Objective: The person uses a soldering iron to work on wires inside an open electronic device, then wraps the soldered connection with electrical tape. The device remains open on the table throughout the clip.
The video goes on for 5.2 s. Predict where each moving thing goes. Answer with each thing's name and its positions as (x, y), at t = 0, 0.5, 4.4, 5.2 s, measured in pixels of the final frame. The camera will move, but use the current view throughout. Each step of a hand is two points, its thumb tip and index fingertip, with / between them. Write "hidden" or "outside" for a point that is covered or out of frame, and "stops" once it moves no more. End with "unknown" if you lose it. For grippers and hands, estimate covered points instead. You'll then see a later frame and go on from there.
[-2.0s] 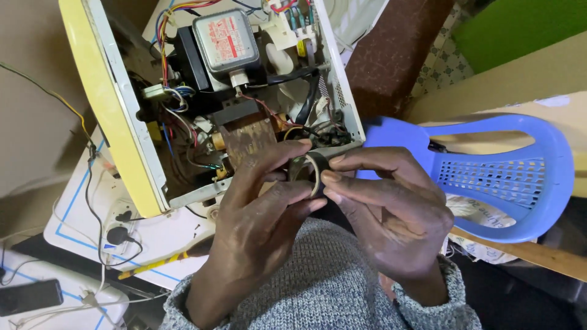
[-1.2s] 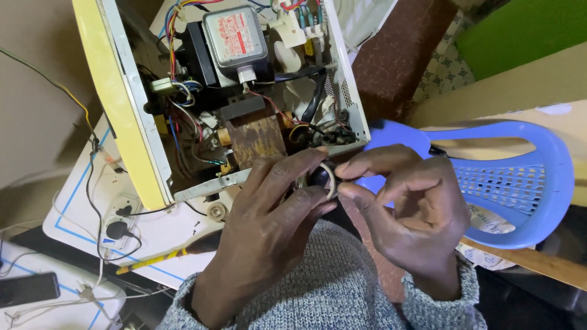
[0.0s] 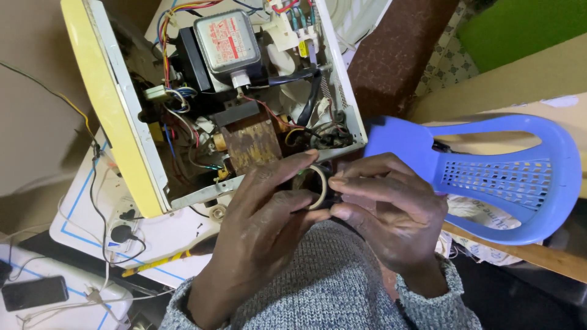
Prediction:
roll of black electrical tape: (313, 187) (329, 205) (70, 190) hidden
strip of black electrical tape: hidden hidden (482, 266) (381, 148)
thin red spliced wire: (279, 120) (279, 120) (279, 120) (300, 132)
left hand: (323, 212)/(310, 196) (332, 229)/(319, 212) (93, 165)/(48, 167) (301, 149)/(292, 117)
right hand: (333, 207)/(344, 183) (365, 212)/(366, 206) (514, 267)/(503, 236) (356, 163)/(390, 127)

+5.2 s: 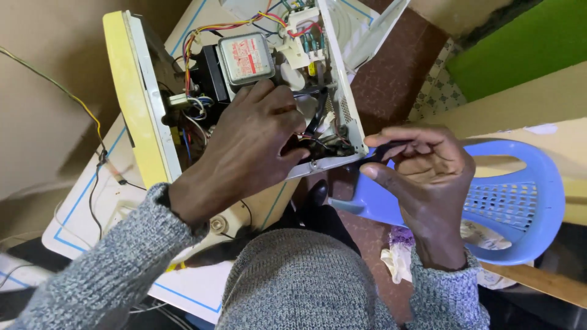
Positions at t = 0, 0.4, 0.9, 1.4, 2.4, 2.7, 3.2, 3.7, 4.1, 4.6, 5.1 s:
strip of black electrical tape: (382, 151) (373, 153) (340, 122) (322, 138) (313, 135) (320, 128) (329, 116) (324, 145) (326, 141) (332, 145) (346, 135)
thin red spliced wire: (307, 139) (314, 137) (305, 136) (302, 137) hidden hidden hidden (317, 139) stops
left hand: (308, 154)/(301, 126) (297, 139)/(309, 137) (290, 145)/(305, 138) (298, 149)/(302, 143) (302, 138)/(297, 141) (313, 122)/(299, 135) (302, 135)/(310, 141) (312, 127)/(314, 141) (313, 115)/(312, 142) (312, 136)/(316, 146) (302, 139)/(320, 145)
right hand: (360, 164)/(390, 133) (353, 152)/(388, 107) (333, 124)/(356, 81) (320, 139)/(331, 102) (317, 126)/(325, 83) (322, 114)/(314, 88) (323, 124)/(316, 91) (335, 144)/(333, 137) (327, 152)/(328, 134) (327, 142)/(330, 136) (325, 131)/(331, 128)

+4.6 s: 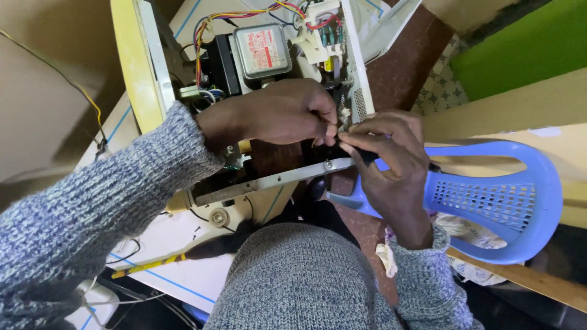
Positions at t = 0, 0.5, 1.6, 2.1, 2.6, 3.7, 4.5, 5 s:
strip of black electrical tape: (347, 145) (361, 135) hidden (358, 145) (348, 133) hidden (349, 138) (352, 131)
thin red spliced wire: (334, 134) (333, 134) (338, 130) (331, 130) (339, 132) hidden (330, 130) (346, 131)
left hand: (327, 135)/(330, 145) (315, 137)/(334, 144) (332, 131)/(334, 132) (348, 118)/(339, 140) (341, 126)/(337, 146) (327, 130)/(344, 132) (340, 122)/(332, 143) (321, 139)/(331, 149)
right hand: (341, 142)/(346, 136) (340, 130)/(346, 127) (350, 120)/(344, 127) (348, 149)/(353, 133) (351, 136)/(362, 137) (354, 126)/(348, 118) (346, 144)/(361, 135) (356, 129)/(357, 131)

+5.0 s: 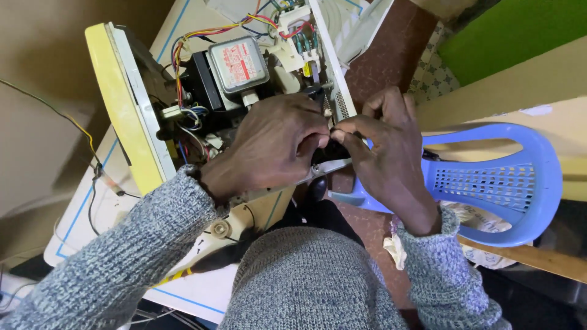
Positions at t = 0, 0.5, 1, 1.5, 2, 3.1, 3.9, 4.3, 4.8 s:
strip of black electrical tape: (332, 132) (335, 133) (337, 133) (328, 142) (318, 135) (333, 139) (321, 139) (315, 139) (314, 140)
thin red spliced wire: (327, 133) (326, 134) (326, 135) (310, 136) (311, 134) (325, 141) (313, 138) (310, 139) (307, 138)
left hand: (302, 143)/(313, 152) (325, 126)/(325, 122) (334, 141)/(321, 146) (318, 124)/(310, 150) (311, 145)/(319, 141) (332, 147)/(322, 153) (308, 138)/(314, 143) (295, 137)/(302, 144) (289, 143)/(301, 146)
right hand: (335, 130)/(338, 132) (369, 142)/(325, 130) (350, 135)/(337, 118) (321, 147)/(329, 141) (328, 137)/(328, 130) (353, 137)/(349, 104) (324, 147)/(332, 134) (322, 137)/(319, 138) (323, 151)/(318, 137)

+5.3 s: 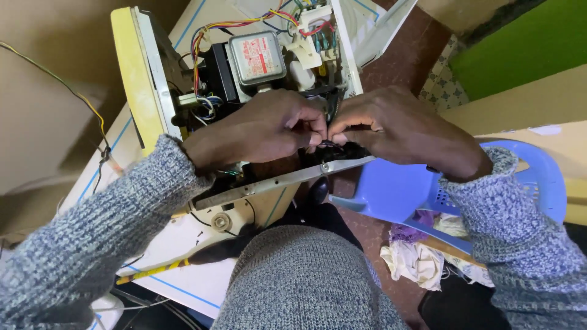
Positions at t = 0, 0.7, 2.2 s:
thin red spliced wire: (322, 143) (323, 140) (304, 130)
left hand: (311, 142)/(320, 148) (315, 133)/(319, 136) (54, 229)/(65, 230)
right hand: (340, 137)/(325, 139) (333, 140)/(342, 140) (349, 132)/(334, 131)

